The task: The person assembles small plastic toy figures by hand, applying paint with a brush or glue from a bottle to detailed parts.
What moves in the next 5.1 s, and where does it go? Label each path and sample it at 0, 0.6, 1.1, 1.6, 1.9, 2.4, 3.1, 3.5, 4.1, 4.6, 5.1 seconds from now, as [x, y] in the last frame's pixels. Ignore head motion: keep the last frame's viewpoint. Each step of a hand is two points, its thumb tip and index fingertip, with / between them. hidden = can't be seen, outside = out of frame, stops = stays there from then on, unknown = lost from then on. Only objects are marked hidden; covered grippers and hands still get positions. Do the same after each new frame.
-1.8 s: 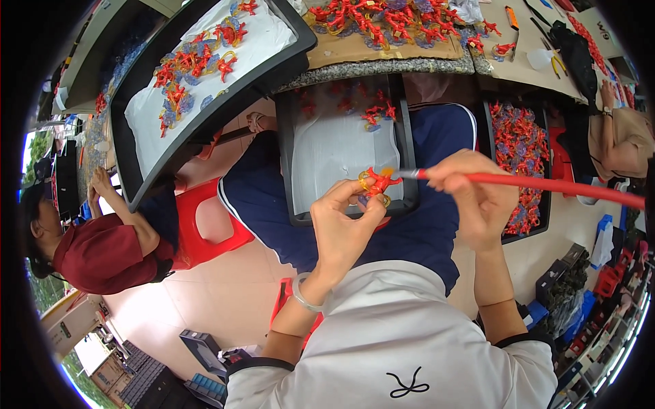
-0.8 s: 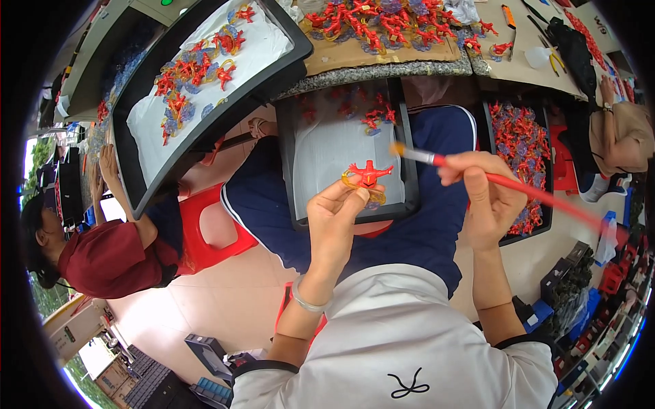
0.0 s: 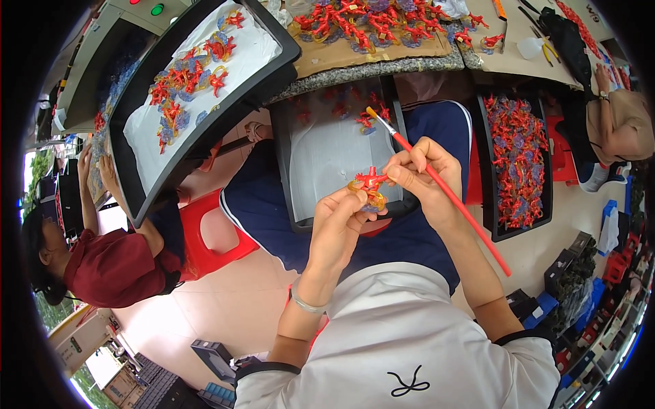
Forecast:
red-handled paintbrush: [443, 185] [437, 182] [428, 202] [447, 199] [446, 188] [462, 187] [474, 211] [467, 221] [460, 218] [455, 223] [444, 256]
red toy figure with yellow and blue parts: [370, 185] [381, 209] [372, 183] [375, 183] [376, 179] [245, 95] [246, 59] stops
red toy figure with yellow and blue parts: hidden hidden hidden hidden hidden hidden hidden [323, 125] [347, 183] [352, 191] [354, 206]
left hand: [359, 194]/[376, 190] [368, 205]/[401, 192] [374, 191]/[366, 175] [376, 193]/[372, 175] [388, 205]/[370, 171] [263, 106]/[226, 90] [348, 124]/[343, 110] [337, 129]/[328, 120] [361, 198]/[337, 165] [369, 208]/[347, 178] [370, 216]/[355, 187]
right hand: [392, 169]/[420, 173] [405, 187]/[433, 191] [382, 194]/[414, 192] [397, 184]/[428, 185] [396, 175]/[427, 177] [420, 169]/[441, 171] [446, 189]/[459, 195] [441, 198]/[449, 203] [397, 213]/[388, 192] [387, 224]/[385, 209] [383, 243]/[386, 223]

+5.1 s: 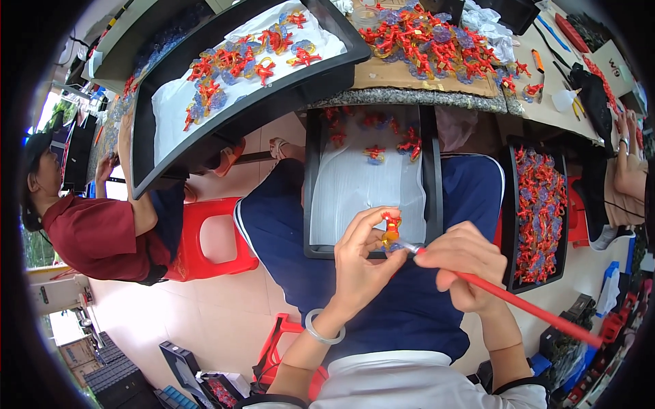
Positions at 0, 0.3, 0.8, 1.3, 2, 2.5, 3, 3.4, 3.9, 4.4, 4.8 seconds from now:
red-handled paintbrush: [493, 289] [492, 289] [461, 270] [449, 264] [457, 240] [485, 264] [509, 263] [511, 262] [494, 245] [464, 257] [505, 230]
red toy figure with yellow and blue parts: [390, 232] [397, 239] [403, 249] [396, 249] [405, 252] [387, 224] [391, 228] [394, 233] [394, 234] stops
left hand: [403, 247]/[396, 211] [408, 258]/[399, 219] [405, 267]/[400, 230] [373, 234]/[388, 242] [390, 247]/[413, 227] [406, 248]/[387, 212] [405, 251]/[387, 219] [405, 255]/[391, 223] [406, 259]/[393, 224] [402, 252]/[404, 235] [401, 257]/[400, 239]
right hand: [429, 272]/[431, 251] [441, 264]/[443, 248] [422, 252]/[439, 247] [411, 251]/[439, 260] [417, 238]/[446, 238] [474, 260]/[449, 235] [447, 262]/[441, 251] [442, 257]/[440, 251] [458, 226]/[449, 222] [422, 234]/[447, 242] [479, 233]/[454, 228]

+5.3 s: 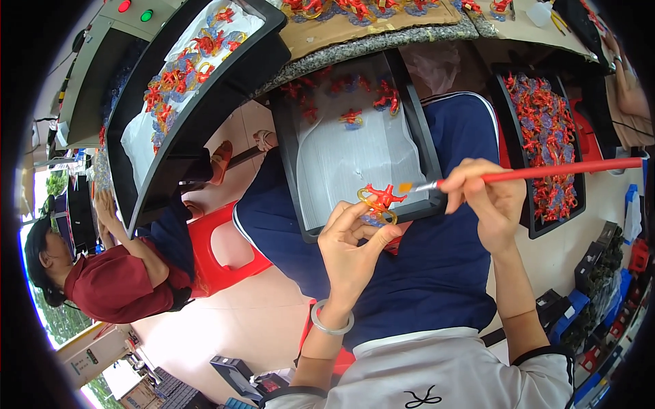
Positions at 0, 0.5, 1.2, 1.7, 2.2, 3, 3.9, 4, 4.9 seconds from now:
red-handled paintbrush: [517, 174] [525, 184] [530, 176] [501, 200] [451, 212] [459, 200] [462, 188] [460, 190] [491, 239]
red toy figure with yellow and blue parts: [380, 203] [344, 186] hidden hidden hidden hidden hidden hidden hidden
red toy figure with yellow and blue parts: [351, 119] [351, 119] [351, 119] [365, 124] [388, 201] [405, 223] [400, 198] [399, 202] [383, 198]
left hand: [397, 225]/[377, 198] [359, 201]/[334, 182] [341, 120]/[337, 108] [373, 144]/[370, 132] [388, 210]/[385, 197] [410, 230]/[404, 224] [401, 220]/[398, 188] [401, 222]/[401, 191] [394, 219]/[379, 189]
right hand: [462, 179]/[445, 190] [476, 160]/[464, 162] [506, 163]/[489, 164] [471, 172]/[462, 169] [403, 194]/[429, 199] [404, 198]/[429, 196] [428, 189]/[433, 188] [426, 187]/[425, 184] [425, 224]/[419, 212]

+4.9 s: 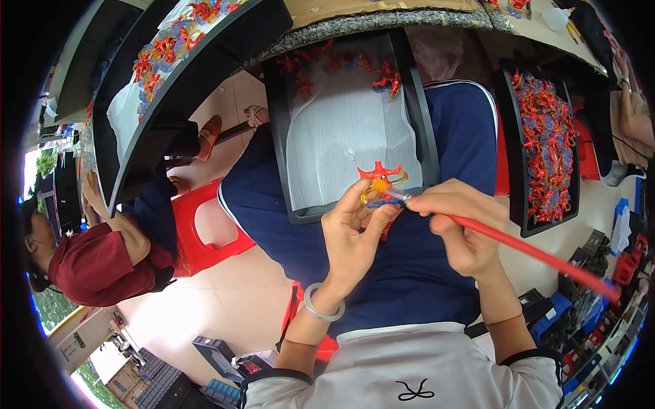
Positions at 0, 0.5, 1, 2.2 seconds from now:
red-handled paintbrush: [496, 235] [515, 218] [471, 195] [503, 197]
red toy figure with yellow and blue parts: [381, 182] [388, 187] [406, 210] hidden
left hand: [390, 205]/[376, 172] [399, 207]/[380, 176] [409, 223]/[406, 199] [379, 94]/[380, 77]
right hand: [427, 214]/[421, 200] [430, 210]/[424, 204] [406, 181]/[435, 175] [470, 178]/[484, 187]

